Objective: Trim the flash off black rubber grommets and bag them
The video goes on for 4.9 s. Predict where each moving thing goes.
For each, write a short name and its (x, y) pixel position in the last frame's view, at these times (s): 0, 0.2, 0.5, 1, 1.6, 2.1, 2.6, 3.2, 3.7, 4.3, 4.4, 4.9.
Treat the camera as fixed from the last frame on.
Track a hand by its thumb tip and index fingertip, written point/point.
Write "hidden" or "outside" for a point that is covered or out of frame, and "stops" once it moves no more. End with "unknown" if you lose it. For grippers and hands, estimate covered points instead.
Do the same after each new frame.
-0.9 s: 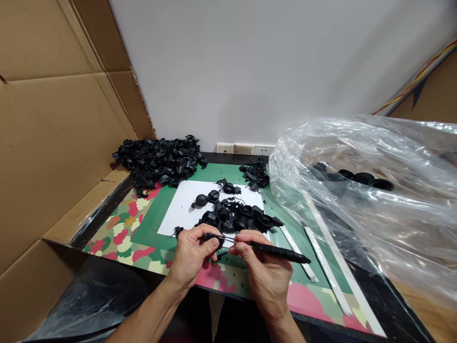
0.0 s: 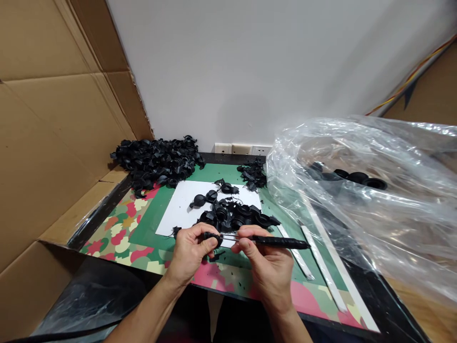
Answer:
black ribbed rubber grommet: (212, 238) (214, 240) (215, 242) (211, 237) (214, 242) (216, 244) (213, 238) (216, 242) (221, 242) (219, 243) stops
black-handled metal tweezers: (266, 241) (261, 241) (260, 239) (261, 238) (256, 238) (249, 234) (260, 238) (259, 241) (269, 245) (264, 244) (264, 243) (288, 232)
left hand: (222, 239)/(218, 238) (221, 240)/(221, 240) (219, 241)/(221, 241) (217, 240)/(217, 236) (220, 242)/(222, 238) (218, 240)/(223, 238) (218, 242)/(220, 233) (223, 246)/(226, 237) (230, 243)/(230, 239) (230, 246)/(228, 239) (230, 246)/(229, 239) (225, 249)/(226, 238)
right hand: (242, 237)/(242, 237) (238, 238)/(238, 238) (237, 237)/(236, 240) (244, 234)/(241, 236) (235, 236)/(235, 233) (232, 238)/(228, 243) (245, 235)/(240, 234) (235, 238)/(235, 237) (241, 237)/(239, 236) (240, 238)/(238, 238) (239, 238)/(237, 238) (262, 224)/(261, 224)

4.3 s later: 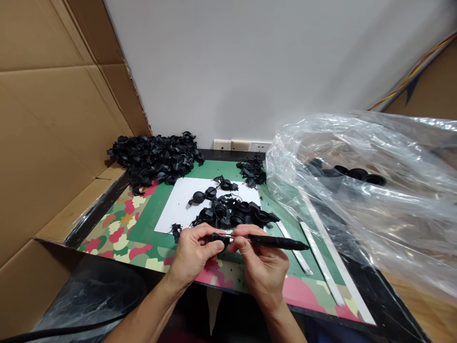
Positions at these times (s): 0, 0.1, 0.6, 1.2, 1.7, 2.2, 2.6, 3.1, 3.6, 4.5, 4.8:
black ribbed rubber grommet: (218, 240) (218, 240) (215, 240) (218, 238) (216, 226) (206, 214) (208, 212) (212, 214) (211, 216) (207, 219) (208, 220)
black-handled metal tweezers: (264, 241) (263, 240) (287, 228) (261, 235) (257, 221) (267, 202) (256, 204) (246, 205) (269, 210) (254, 214) (244, 214)
left hand: (229, 243)/(227, 237) (229, 243)/(228, 236) (224, 246)/(225, 235) (224, 242)/(228, 229) (222, 229)/(226, 217) (211, 218)/(215, 207) (215, 216)/(217, 206) (218, 217)/(221, 207) (219, 220)/(220, 211) (214, 223)/(215, 212) (217, 224)/(218, 211)
right hand: (239, 235)/(237, 235) (238, 235)/(236, 236) (262, 221)/(260, 221) (239, 233)/(238, 234) (232, 221)/(229, 222) (245, 198)/(245, 198) (235, 202)/(235, 202) (225, 204)/(224, 204) (241, 199)/(239, 202) (230, 210)/(230, 208) (222, 213)/(222, 212)

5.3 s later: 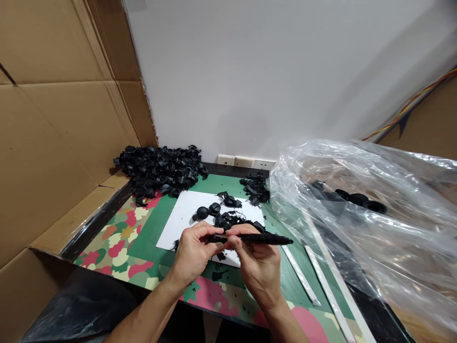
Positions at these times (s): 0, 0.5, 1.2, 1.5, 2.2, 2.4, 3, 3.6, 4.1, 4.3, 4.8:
black-handled metal tweezers: (253, 238) (283, 225) (258, 238) (254, 237) (253, 239) (271, 251) (256, 246) (280, 243) (263, 240) (264, 240) (244, 237)
left hand: (230, 244)/(228, 233) (222, 245)/(222, 233) (223, 246)/(224, 232) (226, 246)/(226, 232) (225, 243)/(225, 232) (224, 249)/(226, 237) (227, 248)/(226, 239) (222, 249)/(224, 236) (221, 244)/(222, 229) stops
right hand: (232, 236)/(229, 236) (260, 222)/(256, 221) (235, 236)/(233, 234) (233, 236)/(230, 234) (233, 237)/(230, 239) (244, 235)/(240, 237) (233, 242)/(231, 244) (250, 233)/(248, 233) (246, 240)/(240, 244) (247, 242)/(240, 244) (229, 240)/(228, 248)

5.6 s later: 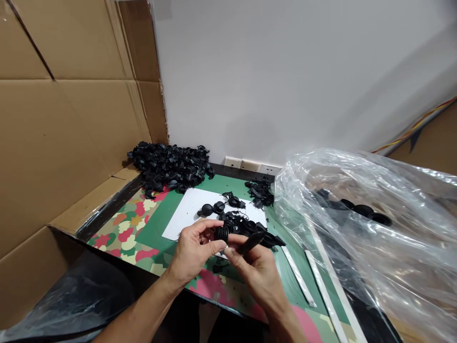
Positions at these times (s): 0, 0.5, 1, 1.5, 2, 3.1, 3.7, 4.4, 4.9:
black-handled metal tweezers: (245, 248) (252, 245) (252, 243) (253, 240) (250, 243) (248, 240) (242, 241) (275, 247) (248, 238)
right hand: (226, 246)/(223, 240) (233, 241)/(232, 245) (239, 230)/(241, 247) (236, 232)/(236, 245) (238, 233)/(239, 247) (238, 228)/(237, 242) (231, 231)/(232, 244) (260, 241)/(250, 234) (232, 235)/(232, 247)

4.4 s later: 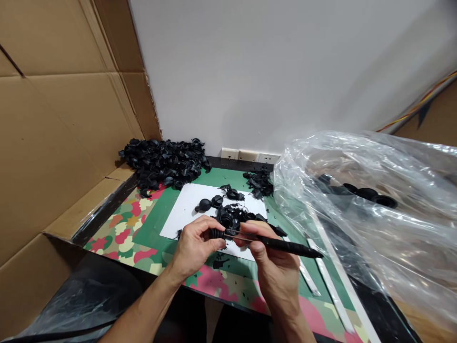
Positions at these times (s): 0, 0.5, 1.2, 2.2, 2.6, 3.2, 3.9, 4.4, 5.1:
black-handled metal tweezers: (273, 244) (246, 234) (240, 241) (265, 237) (301, 243) (240, 237) (248, 234) (266, 239) (262, 266)
right hand: (257, 239)/(247, 230) (229, 232)/(230, 244) (229, 228)/(229, 241) (238, 237)/(235, 238) (266, 228)/(263, 229) (226, 231)/(225, 245) (237, 228)/(233, 239) (241, 234)/(239, 239) (243, 239)/(237, 240)

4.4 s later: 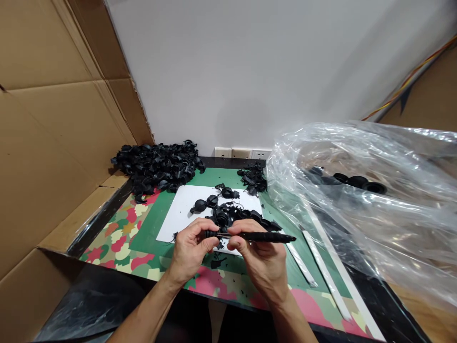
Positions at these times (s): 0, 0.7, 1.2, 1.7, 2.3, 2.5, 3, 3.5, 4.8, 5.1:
black-handled metal tweezers: (257, 236) (254, 264) (235, 233) (237, 235) (236, 236) (267, 239) (255, 236) (252, 237) (235, 237) (235, 237)
left hand: (218, 238)/(218, 231) (220, 241)/(219, 235) (221, 242)/(219, 231) (220, 238)/(218, 226) stops
right hand: (233, 234)/(231, 239) (235, 239)/(229, 240) (221, 234)/(222, 248) (221, 233)/(223, 245) (224, 231)/(220, 241) (242, 235)/(234, 227) (234, 235)/(231, 232) (231, 235)/(227, 235) (223, 232)/(226, 245) (223, 233)/(224, 242)

